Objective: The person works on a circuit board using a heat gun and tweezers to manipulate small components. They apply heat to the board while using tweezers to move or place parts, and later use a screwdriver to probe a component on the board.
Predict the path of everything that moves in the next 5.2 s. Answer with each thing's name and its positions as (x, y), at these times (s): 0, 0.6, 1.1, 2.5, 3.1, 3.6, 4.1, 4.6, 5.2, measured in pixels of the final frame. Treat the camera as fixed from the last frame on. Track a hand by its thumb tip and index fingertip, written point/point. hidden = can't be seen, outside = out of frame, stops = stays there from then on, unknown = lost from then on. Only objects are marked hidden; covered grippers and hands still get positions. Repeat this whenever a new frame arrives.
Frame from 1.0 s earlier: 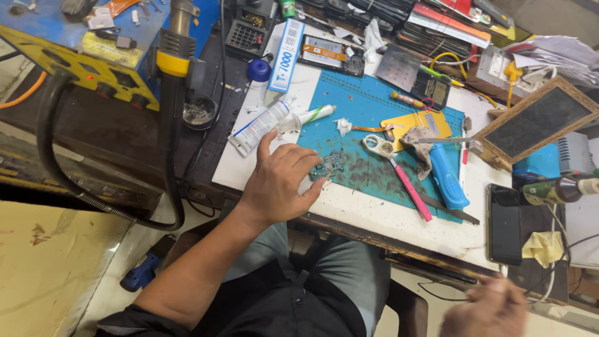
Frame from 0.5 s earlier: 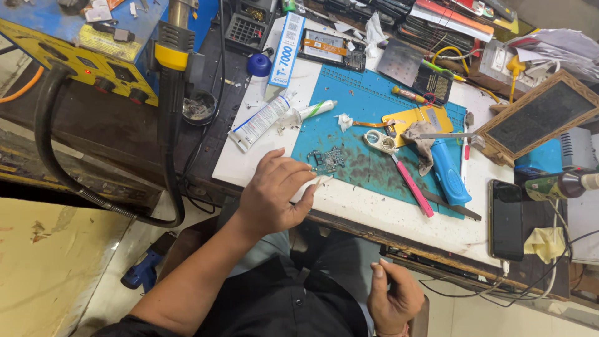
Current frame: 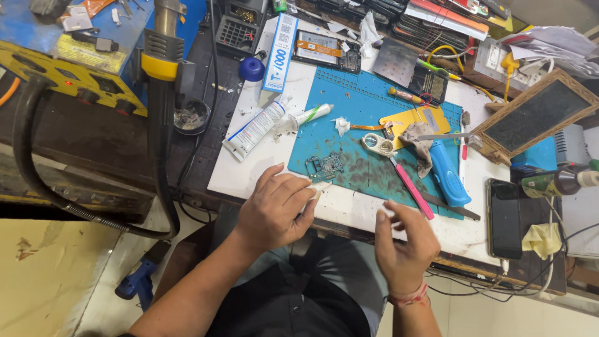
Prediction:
metal tweezers: (444, 137) (444, 137) (443, 132) (360, 100) (359, 102) (360, 102) (365, 103) (380, 105) (392, 105)
left hand: (313, 202)/(313, 191) (317, 207)/(315, 199) stops
right hand: (381, 211)/(390, 201) (438, 160)/(442, 163) (459, 140)/(458, 125) (349, 99)/(354, 98) (348, 102)/(354, 98) (349, 101)/(353, 99) (355, 99)/(358, 100) (365, 102)/(370, 99) (379, 101)/(385, 101)

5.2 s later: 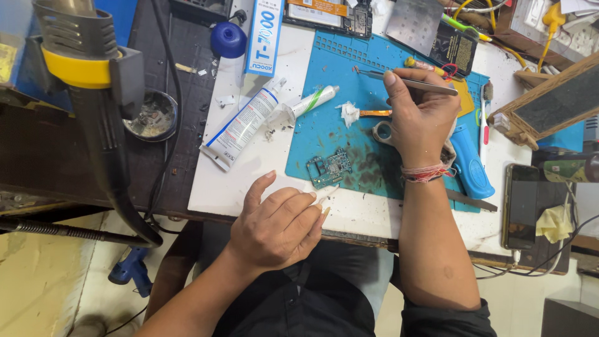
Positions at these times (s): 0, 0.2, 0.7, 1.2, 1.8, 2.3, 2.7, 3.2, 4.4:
metal tweezers: (408, 82) (415, 83) (409, 179) (389, 262) (359, 257) (351, 282) (348, 283) (344, 270) (354, 255)
tiny electronic component: (356, 69) (362, 70) (362, 130) (362, 200) (376, 202) (372, 217) (369, 228) (371, 226) (360, 181)
left hand: (321, 217)/(315, 211) (321, 216)/(315, 210) (330, 230)/(328, 221) (375, 252)/(384, 237) (377, 247)/(382, 236) (368, 271)/(358, 283) (363, 273)/(365, 259) (357, 259)/(362, 251) (346, 263)/(366, 249)
right hand: (389, 75)/(396, 74) (394, 75)/(400, 75) (411, 182)/(421, 186) (379, 255)/(383, 262) (348, 259)/(339, 254) (381, 254)/(378, 237) (388, 228)/(380, 215) (382, 227)/(372, 218) (347, 270)/(334, 273)

